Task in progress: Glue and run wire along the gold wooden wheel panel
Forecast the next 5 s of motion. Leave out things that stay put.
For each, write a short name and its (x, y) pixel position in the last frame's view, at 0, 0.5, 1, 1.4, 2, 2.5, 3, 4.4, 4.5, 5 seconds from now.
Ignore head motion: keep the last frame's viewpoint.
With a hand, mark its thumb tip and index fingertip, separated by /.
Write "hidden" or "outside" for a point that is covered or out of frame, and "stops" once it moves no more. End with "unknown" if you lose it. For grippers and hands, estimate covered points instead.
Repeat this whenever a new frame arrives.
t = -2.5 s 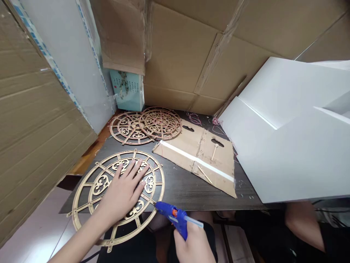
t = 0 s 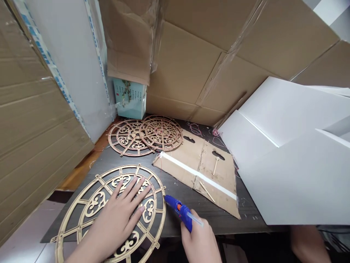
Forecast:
blue hot glue gun: (182, 211) (183, 218) (179, 204) (180, 206) (181, 211) (181, 210) (180, 202) stops
right hand: (190, 226)/(185, 221) (190, 225)/(188, 217) (188, 220)/(182, 219) (188, 220)/(184, 214) (188, 222)/(185, 217) (187, 220)/(184, 215) (185, 214)/(179, 209) (182, 213)/(175, 210) (182, 213)/(175, 211) (184, 212)/(178, 214)

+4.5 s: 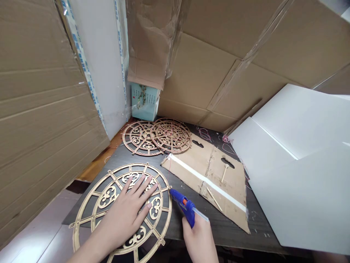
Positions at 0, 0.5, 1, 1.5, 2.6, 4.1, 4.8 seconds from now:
blue hot glue gun: (184, 204) (185, 202) (186, 199) (182, 200) (174, 189) (176, 192) (175, 188)
right hand: (187, 215)/(180, 212) (190, 215)/(183, 216) (189, 212)/(183, 210) (188, 212)/(179, 210) (183, 206)/(179, 205) (181, 198)/(178, 198) (180, 197)/(177, 197)

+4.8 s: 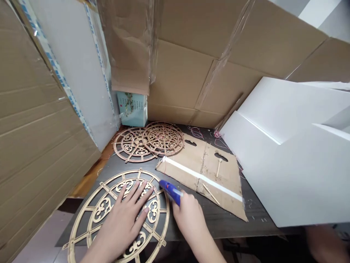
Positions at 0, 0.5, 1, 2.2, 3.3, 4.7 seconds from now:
blue hot glue gun: (172, 191) (177, 195) (179, 191) (180, 183) (172, 174) hidden
gold wooden wheel panel: (122, 214) (122, 218) (122, 226) (125, 222) (125, 217) (129, 219)
right hand: (178, 199)/(175, 200) (181, 203)/(178, 201) (184, 199)/(182, 200) (184, 194)/(186, 197) (181, 193)/(181, 197) unknown

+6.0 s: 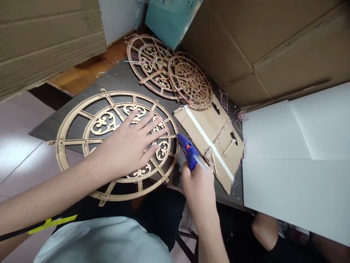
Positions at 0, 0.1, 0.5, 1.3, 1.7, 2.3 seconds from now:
blue hot glue gun: hidden (190, 148) (188, 153) (192, 148) (192, 146) (186, 129)
gold wooden wheel panel: (121, 141) (122, 143) (121, 146) (124, 144) (121, 147) (115, 139)
left hand: (160, 146)/(168, 131) (160, 146)/(168, 130) (160, 145)/(168, 130) (159, 145)/(168, 130) (158, 146)/(167, 131) (152, 146)/(169, 133)

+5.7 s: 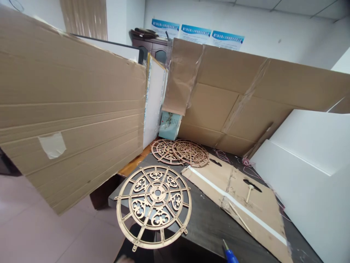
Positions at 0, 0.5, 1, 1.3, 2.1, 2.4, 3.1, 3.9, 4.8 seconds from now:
blue hot glue gun: hidden hidden hidden (206, 244) (203, 239) (199, 254) outside (222, 261) (203, 248)
gold wooden wheel panel: (157, 193) (161, 195) (166, 189) (166, 187) (166, 186) (167, 187) (169, 186) (168, 188) (165, 189)

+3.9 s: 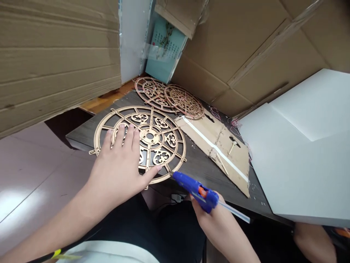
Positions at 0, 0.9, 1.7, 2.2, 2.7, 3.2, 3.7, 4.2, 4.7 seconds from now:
blue hot glue gun: (199, 192) (184, 184) (194, 179) (191, 165) (194, 167) (191, 168) (172, 168) (205, 174) (209, 194)
gold wooden wheel panel: (150, 136) (147, 136) (151, 139) (153, 139) (154, 141) (152, 141) (153, 140) (155, 143) (141, 143)
left hand: (158, 162)/(136, 129) (158, 161)/(135, 128) (157, 168)/(140, 130) (153, 172)/(144, 130) (149, 154)/(146, 131) (148, 155)/(145, 132) (146, 151)/(146, 132) (155, 155)/(149, 134) (160, 168)/(135, 141)
right hand: (194, 192)/(192, 198) (189, 193)/(182, 202) (190, 184)/(187, 183) (195, 181)/(192, 177) (192, 178)/(190, 173) (188, 178)/(185, 173) (182, 178)/(177, 176) (204, 182)/(203, 184) (204, 199)/(207, 209)

